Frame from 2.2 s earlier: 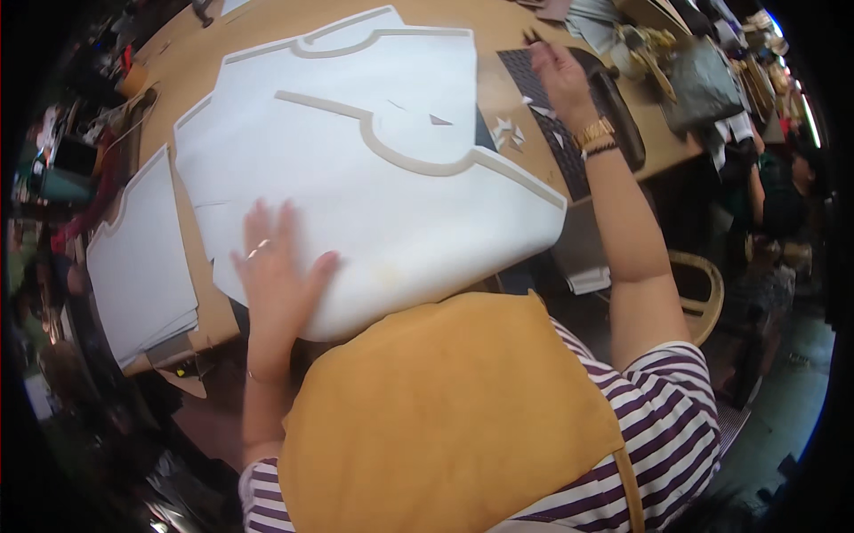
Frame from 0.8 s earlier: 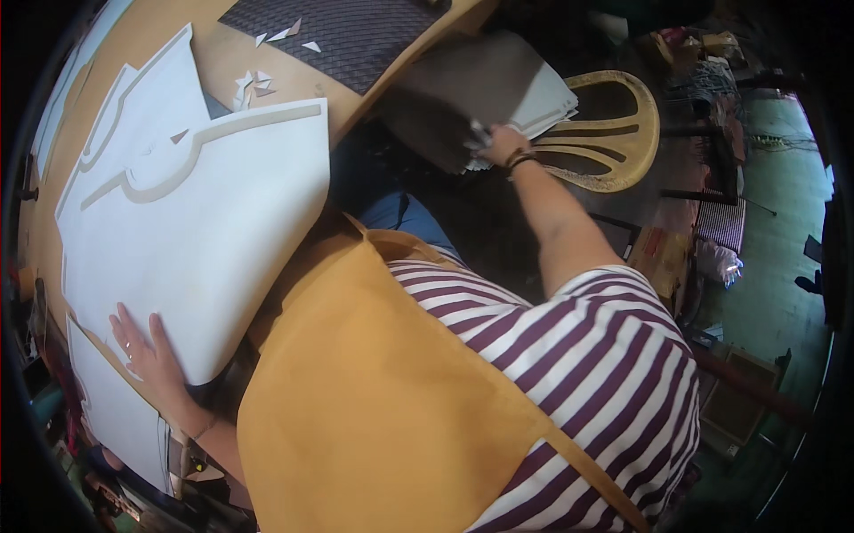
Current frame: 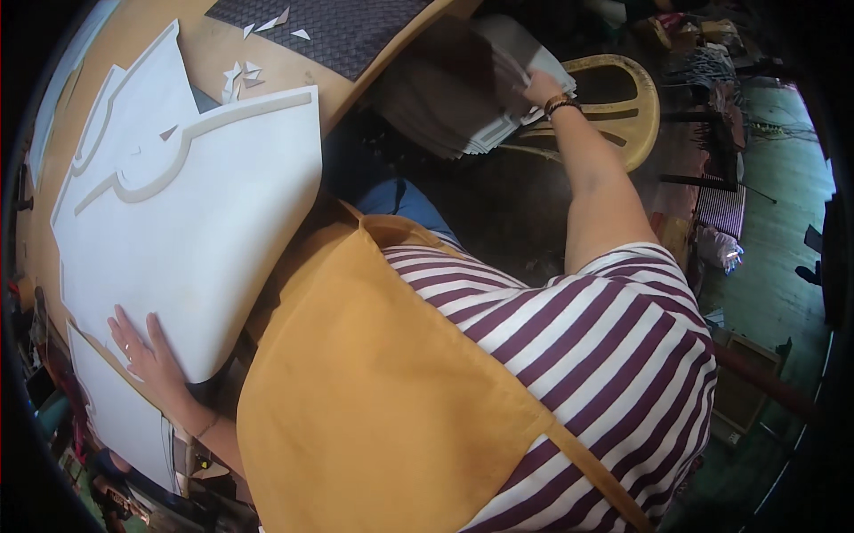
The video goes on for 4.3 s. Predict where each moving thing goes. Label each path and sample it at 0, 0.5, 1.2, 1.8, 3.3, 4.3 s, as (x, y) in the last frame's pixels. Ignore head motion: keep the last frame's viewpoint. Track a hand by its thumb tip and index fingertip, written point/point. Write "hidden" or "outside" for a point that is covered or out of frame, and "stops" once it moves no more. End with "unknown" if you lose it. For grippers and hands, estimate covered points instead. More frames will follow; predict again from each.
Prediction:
white panel with gray trim: (192, 242) (192, 243) (194, 236) (158, 279) (151, 294) (154, 301)
black thread snips: hidden hidden hidden (279, 215) (186, 176) (181, 188)
right hand: (518, 98)/(522, 79) (486, 126)/(485, 120) (517, 94)/(517, 99) (285, 211)/(249, 208) (165, 190)/(209, 179) (168, 200)/(199, 186)

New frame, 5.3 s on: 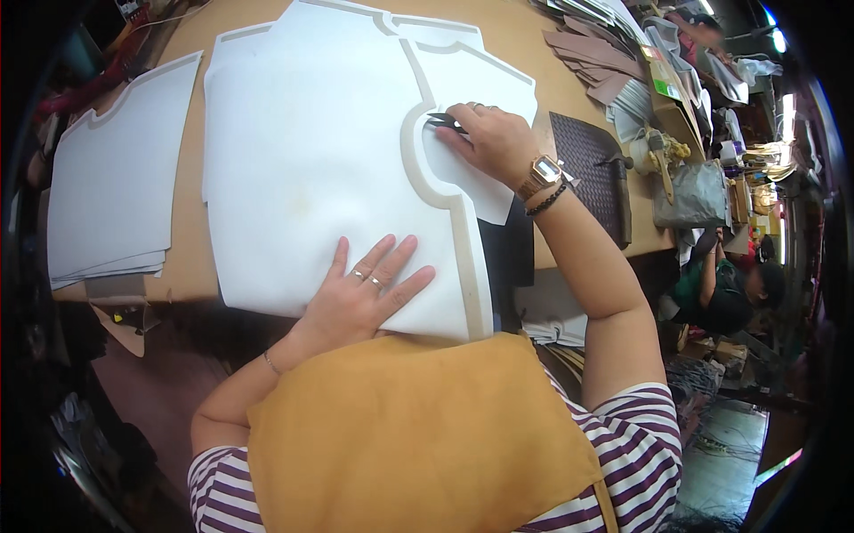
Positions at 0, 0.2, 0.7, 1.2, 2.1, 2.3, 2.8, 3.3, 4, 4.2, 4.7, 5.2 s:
white panel with gray trim: (334, 180) (331, 180) (333, 182) (334, 182) (364, 211) (394, 227) (439, 260) (436, 243) (410, 244) (388, 243) (181, 195) (104, 198)
black thread snips: (447, 123) (444, 122) (442, 125) (438, 128) (570, 180) (578, 184) stops
left hand: (414, 328)/(429, 267) (414, 327)/(425, 267) (405, 317)/(428, 266) (413, 325)/(427, 266) (361, 255)/(324, 177) (379, 271)/(341, 200) (403, 239)/(380, 197) (451, 147)/(444, 131) (244, 220)/(204, 175) (232, 237)/(188, 194) unknown
right hand: (443, 132)/(457, 121) (440, 131)/(456, 124) (440, 135)/(452, 126) (437, 140)/(448, 129) (606, 172)/(602, 151) (638, 196)/(661, 160) (512, 163)/(513, 138) (495, 145)/(488, 130) (480, 186)/(488, 160) (490, 197)/(502, 170) (495, 216)/(502, 190) (487, 214)/(496, 191)

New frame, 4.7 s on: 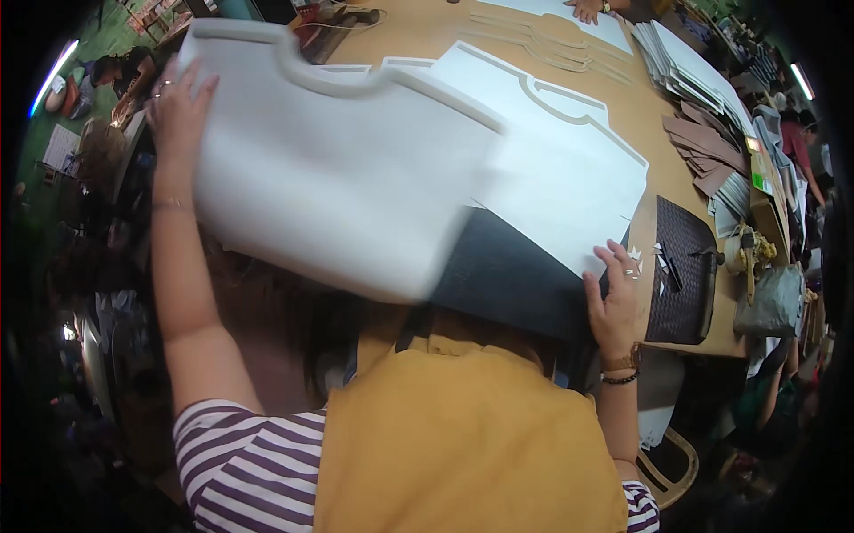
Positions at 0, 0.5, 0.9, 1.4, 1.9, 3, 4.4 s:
white panel with gray trim: (334, 173) (256, 149) (262, 141) (277, 143) stops
white panel with gray trim: (540, 160) (540, 160) (535, 157) (507, 218) (547, 238) (542, 235) (544, 245)
black thread snips: (669, 269) (669, 269) (669, 269) (669, 269) (674, 261) (604, 241) hidden
left hand: (221, 84)/(209, 65) (289, 127)/(247, 126) (340, 137)/(307, 101) (487, 231)/(486, 161) (515, 361)/(557, 316) (505, 342)/(559, 316) (530, 284)/(540, 269)
right hand: (590, 276)/(601, 255) (584, 274)/(596, 256) (561, 277)/(581, 244) (614, 273)/(623, 251) (674, 258)/(674, 247) (584, 243)/(575, 252) (603, 258)/(608, 243)

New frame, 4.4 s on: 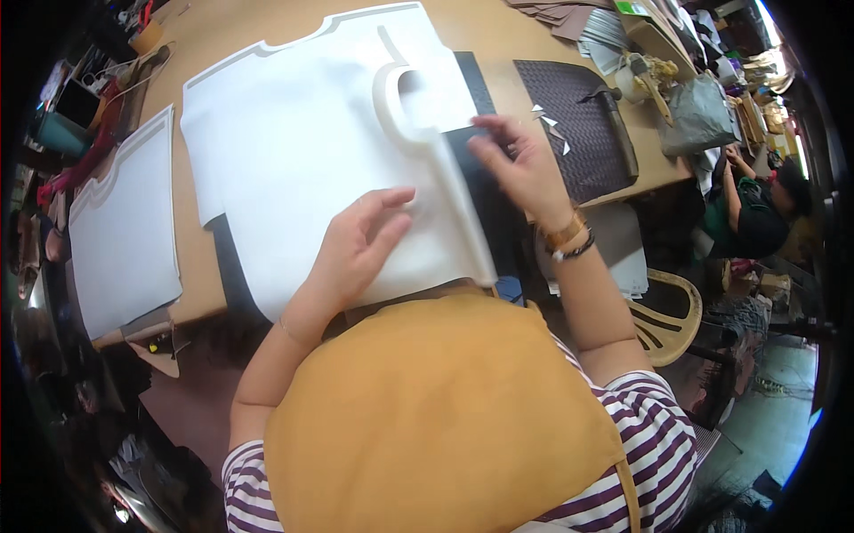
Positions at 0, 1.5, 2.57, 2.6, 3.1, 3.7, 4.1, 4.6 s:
white panel with gray trim: (350, 187) (344, 181) (349, 186) (349, 182) (349, 176) (320, 181) (323, 179) (330, 174)
claw hammer: (618, 127) (498, 158) (482, 147) (483, 145) (461, 78) (469, 53) (472, 54) (614, 122)
left hand: (404, 219)/(411, 196) (452, 277)/(447, 201) (430, 266)/(413, 194) (431, 266)/(413, 194) (434, 271)/(413, 197) (360, 319)/(381, 277) (357, 322)/(380, 279) (385, 259)/(386, 207)
right hand: (476, 149)/(475, 131) (513, 192)/(522, 180) (502, 184)/(506, 168) (498, 180)/(505, 166) (473, 100)/(487, 99) (476, 85)/(490, 83) (476, 78)/(490, 79) (601, 115)/(612, 107)

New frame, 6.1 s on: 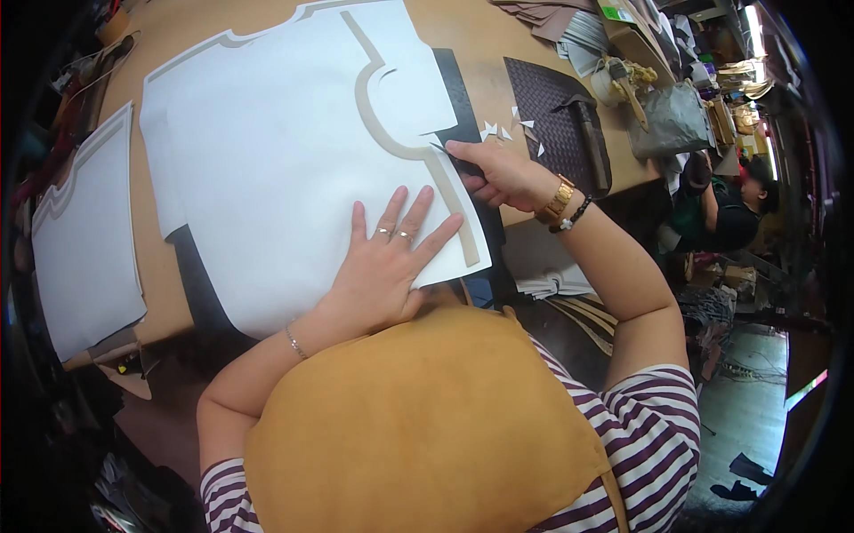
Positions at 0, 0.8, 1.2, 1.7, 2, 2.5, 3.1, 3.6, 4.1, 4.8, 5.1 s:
white panel with gray trim: (304, 187) (306, 190) (308, 187) (321, 196) (334, 202) (360, 210) (352, 207) (354, 206) (353, 207) (345, 197) (338, 187)
black thread snips: (450, 149) (442, 143) (435, 140) (513, 118) (415, 155) (436, 112) (417, 96) (415, 92) (408, 82) (437, 114) (525, 143)
left hand: (414, 283)/(455, 218) (414, 282)/(457, 218) (415, 284)/(458, 220) (331, 237)/(303, 154) (393, 230)/(358, 180) (377, 105)/(376, 75) (391, 88)/(387, 93) (393, 84)/(392, 92) (397, 87)/(393, 95) (316, 199)/(276, 143) (275, 178)/(266, 119)
right hand: (449, 144)/(452, 172) (441, 137)/(442, 170) (435, 133)/(430, 161) (494, 123)/(483, 126) (408, 175)/(416, 147) (439, 120)/(422, 124) (421, 106)/(413, 117) (420, 92)/(408, 117) (417, 84)/(401, 109) (439, 123)/(437, 103) (511, 147)/(511, 130)

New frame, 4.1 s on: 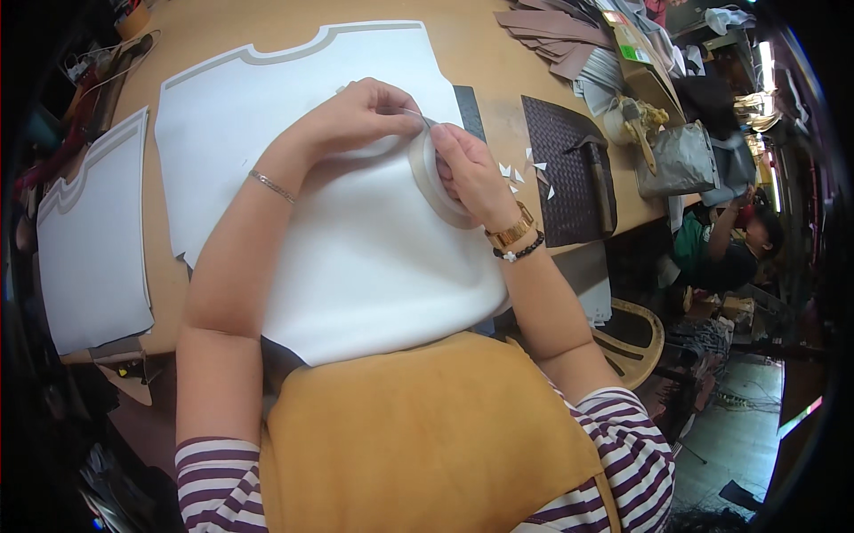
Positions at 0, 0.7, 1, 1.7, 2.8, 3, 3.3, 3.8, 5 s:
white panel with gray trim: (367, 243) (360, 232) (352, 219) (320, 221) stops
black thread snips: (430, 124) (453, 154) (536, 186) (480, 212) (443, 211) (445, 212) (437, 208) (436, 143) (416, 155)
left hand: (418, 126)/(413, 133) (332, 233)/(294, 173) (290, 205)/(284, 144) (379, 335)/(408, 292) (392, 346)/(412, 296) stops
right hand: (438, 126)/(421, 150) (455, 163)/(455, 142) (523, 189)/(524, 172) (466, 202)/(469, 223) (431, 206)/(455, 226) (435, 204)/(459, 225) (428, 202)/(455, 222) (432, 153)/(450, 140) (418, 167)/(436, 156)

